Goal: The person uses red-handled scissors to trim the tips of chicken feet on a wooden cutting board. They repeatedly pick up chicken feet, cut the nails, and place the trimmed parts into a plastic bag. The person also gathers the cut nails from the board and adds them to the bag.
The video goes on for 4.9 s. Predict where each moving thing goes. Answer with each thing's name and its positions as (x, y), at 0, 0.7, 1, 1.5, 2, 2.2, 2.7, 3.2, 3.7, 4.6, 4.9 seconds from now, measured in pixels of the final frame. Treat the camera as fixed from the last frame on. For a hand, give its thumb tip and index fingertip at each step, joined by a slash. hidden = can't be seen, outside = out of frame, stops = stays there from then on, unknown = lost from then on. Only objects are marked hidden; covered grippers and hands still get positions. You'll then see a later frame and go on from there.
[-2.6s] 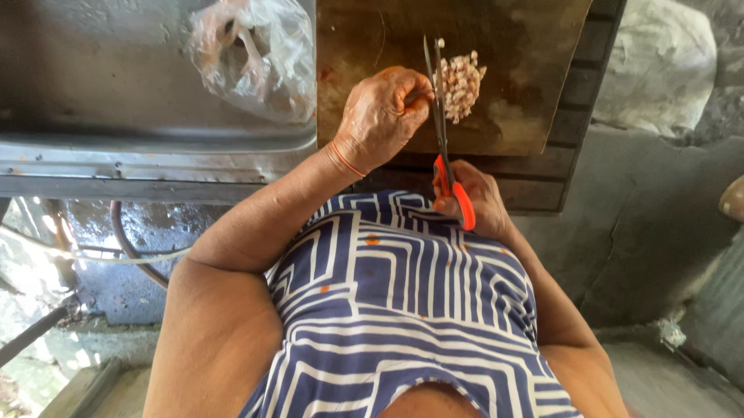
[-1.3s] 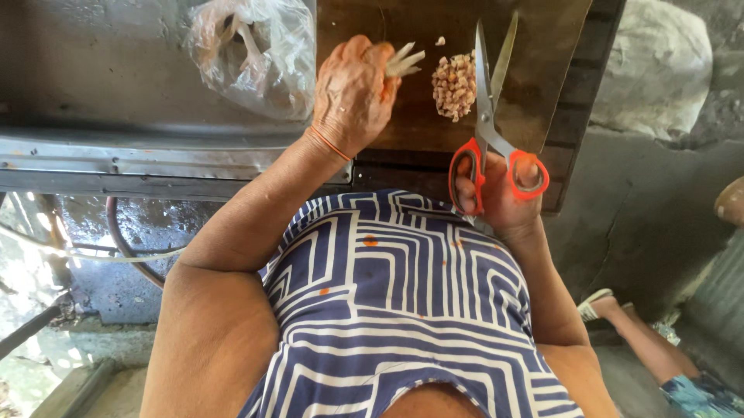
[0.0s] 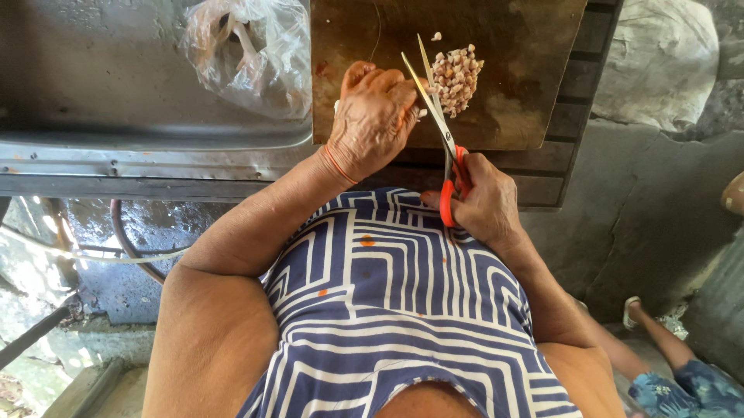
red-handled scissors: (448, 139) (448, 140) (443, 142) (481, 132) (467, 136) (461, 138) (459, 140) (451, 142) (442, 141) (479, 128) (484, 131)
pale chicken foot: (384, 110) (383, 107) (379, 109) (376, 95) (371, 82) (374, 94) (396, 111) (398, 108) (394, 103) (387, 55) (394, 46)
left hand: (418, 106)/(423, 84) (423, 119)/(425, 103) (419, 115)/(422, 102) (396, 102)/(397, 75) (391, 83)/(381, 74) (399, 82)/(388, 64) (428, 101)/(412, 87) (432, 112)/(420, 94) (428, 91)/(416, 76) (396, 59)/(394, 27) (387, 58)/(386, 2)
right hand: (424, 200)/(462, 171) (422, 196)/(455, 179) (435, 192)/(455, 181) (454, 182)/(461, 175) (440, 195)/(463, 179) (434, 195)/(472, 173) (428, 192)/(472, 160) (426, 201)/(462, 176) (426, 193)/(441, 184) (446, 191)/(460, 180) (530, 177)/(461, 174)

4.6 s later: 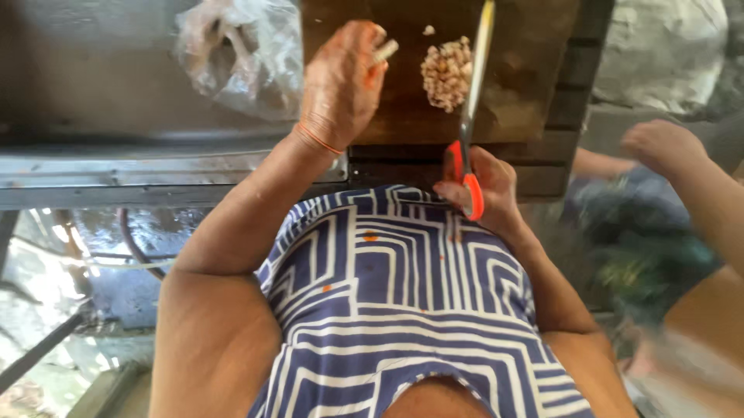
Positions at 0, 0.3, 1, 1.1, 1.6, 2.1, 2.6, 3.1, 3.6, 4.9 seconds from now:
red-handled scissors: (467, 125) (471, 128) (468, 139) (461, 140) (451, 134) (449, 136) (444, 139) (442, 141) (531, 120) (576, 87)
pale chicken foot: (372, 58) (377, 49) (365, 63) (366, 68) (371, 76) (392, 103) (399, 112) (398, 107) (388, 75) outside
left hand: (381, 62)/(377, 31) (372, 61)/(366, 6) (363, 63)/(371, 47) (359, 67)/(372, 47) (378, 75)/(387, 55) (396, 107)/(414, 100) (417, 116)/(422, 113) (412, 112)/(415, 110) (379, 98)/(384, 53) outside
right hand: (438, 190)/(453, 179) (519, 171)/(452, 171) (476, 195)/(450, 182) (446, 202)/(448, 185) (427, 195)/(467, 157) (423, 190)/(468, 153) (419, 195)/(462, 165) (437, 184)/(459, 180) (474, 152)/(495, 146) (512, 123)/(529, 122)

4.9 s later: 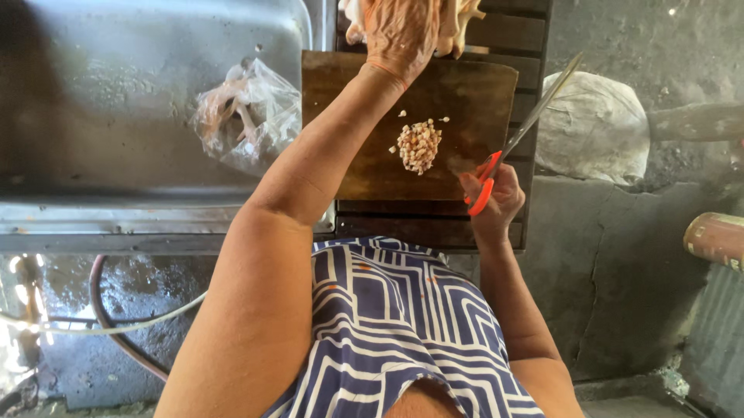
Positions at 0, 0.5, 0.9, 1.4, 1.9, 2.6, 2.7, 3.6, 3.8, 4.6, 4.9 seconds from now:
pale chicken foot with spread toes: (248, 123) (248, 123) (248, 123) (244, 129) (204, 127) (368, 149) stops
clear plastic bag: (249, 116) (249, 116) (249, 116) (249, 116) (249, 116) (271, 117) (273, 118) (239, 136) (235, 138) (236, 134) (241, 131)
left hand: (425, 0)/outside (464, 13)/outside unknown
right hand: (466, 173)/(480, 172) (464, 176)/(477, 173) (478, 177)/(488, 173) (472, 178)/(482, 170) (475, 174)/(487, 168) (479, 171)/(490, 164) (479, 172)/(489, 166) (477, 173)/(487, 167) (477, 173)/(486, 171) (482, 168)/(492, 159) (481, 170)/(490, 167)

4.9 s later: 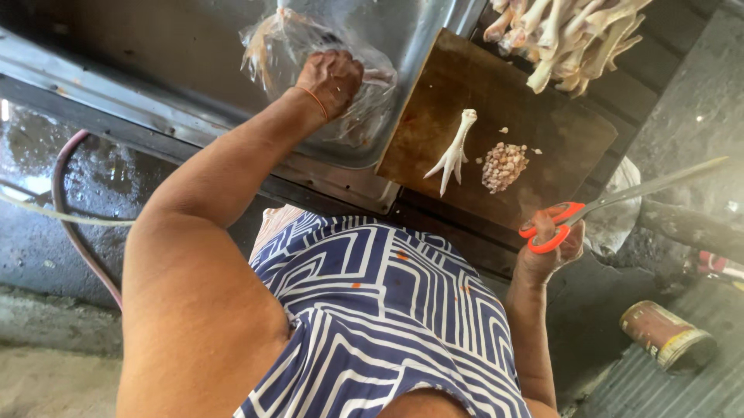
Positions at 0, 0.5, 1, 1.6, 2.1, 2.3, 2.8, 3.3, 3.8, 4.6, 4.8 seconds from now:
red-handled scissors: (596, 204) (596, 201) (594, 204) (588, 202) (578, 198) (578, 196) (571, 190) (553, 189) (553, 186) (543, 177) (517, 180)
pale chicken foot with spread toes: (455, 150) (455, 150) (455, 150) (455, 150) (455, 150) (455, 150) (455, 150) (439, 145) (464, 140) (445, 156) (439, 151)
pale curved chicken foot: (363, 74) (359, 80) (364, 81) (366, 84) (407, 77) (451, 127) (456, 129) hidden hidden (505, 135) (505, 135)
clear plastic bag: (323, 72) (333, 67) (343, 72) (337, 64) (349, 58) stops
left hand: (343, 88)/(351, 73) (357, 93)/(362, 77) (320, 58)/(325, 56) (364, 85)/(349, 74) (382, 102)/(372, 107) (430, 144)/(417, 139) (433, 142)/(438, 130) (442, 136)/(447, 129) (457, 146)/(462, 130) (457, 147)/(463, 137) (459, 141)/(459, 140)
right hand: (544, 212)/(552, 213) (543, 212)/(553, 208) (544, 211)/(554, 209) (538, 212)/(548, 209) (533, 209)/(541, 207) (531, 207)/(541, 205) (521, 204)/(530, 203) (509, 205)/(519, 201) (509, 203)/(519, 197) (497, 203)/(508, 196) (480, 215)/(495, 201)

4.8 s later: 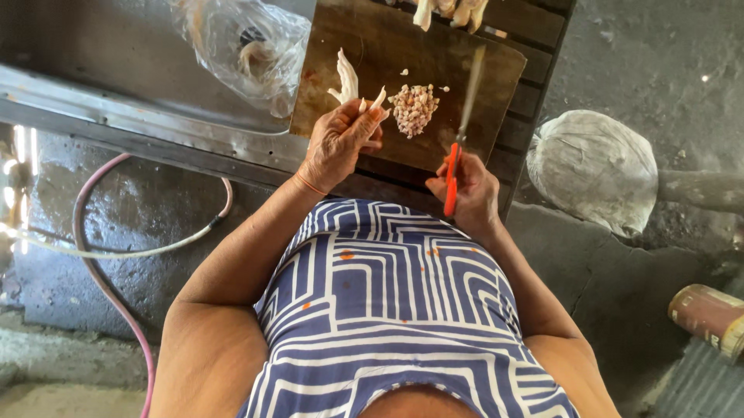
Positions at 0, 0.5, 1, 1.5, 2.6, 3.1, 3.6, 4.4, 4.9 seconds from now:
red-handled scissors: (462, 134) (431, 154) (430, 159) (430, 167) (426, 164) (447, 152) (435, 154) (423, 160) (425, 157)
pale chicken foot with spread toes: (360, 125) (361, 132) (380, 144) (381, 142) (383, 140) (396, 120) (367, 45) (359, 120) (379, 135)
left hand: (376, 110)/(385, 109) (388, 116)/(396, 104) (402, 143)/(413, 125) (401, 139)/(399, 135) (406, 137)/(403, 134) (428, 112)/(429, 108) (375, 40)/(377, 29) (373, 112)/(380, 102) (400, 141)/(406, 127)
right hand: (432, 180)/(446, 162) (415, 208)/(447, 179) (411, 211)/(445, 183) (421, 211)/(443, 194) (414, 209)/(439, 198) (435, 197)/(450, 193) (425, 210)/(438, 197) (417, 217)/(442, 186) (409, 216)/(441, 190)

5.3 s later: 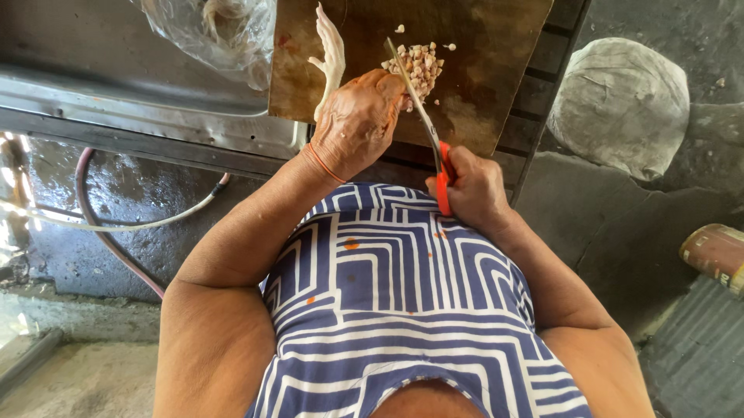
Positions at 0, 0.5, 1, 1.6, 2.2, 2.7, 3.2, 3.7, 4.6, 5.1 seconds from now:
red-handled scissors: (432, 134) (420, 136) (462, 124) (438, 134) (440, 130) (435, 132) (432, 133) (420, 134) stops
pale chicken foot with spread toes: (372, 104) (373, 101) (367, 105) (357, 105) (359, 114) (372, 123) (366, 121) (367, 116) (372, 102) (384, 109)
left hand: (397, 102)/(398, 92) (398, 95)/(400, 90) (386, 89)/(396, 78) (371, 78)/(378, 68) (380, 80)/(387, 91) (399, 105)/(402, 114) (393, 97)/(396, 105) (394, 96)/(396, 99) (405, 99)/(400, 94) (400, 102)/(408, 95)
right hand: (428, 183)/(450, 175) (422, 202)/(421, 183) (492, 165)/(447, 167) (444, 189)/(433, 172) (421, 185)/(458, 145) (418, 188)/(453, 149) (426, 175)/(452, 150) (422, 192)/(430, 176) (419, 205)/(430, 179) (418, 193)/(429, 180)

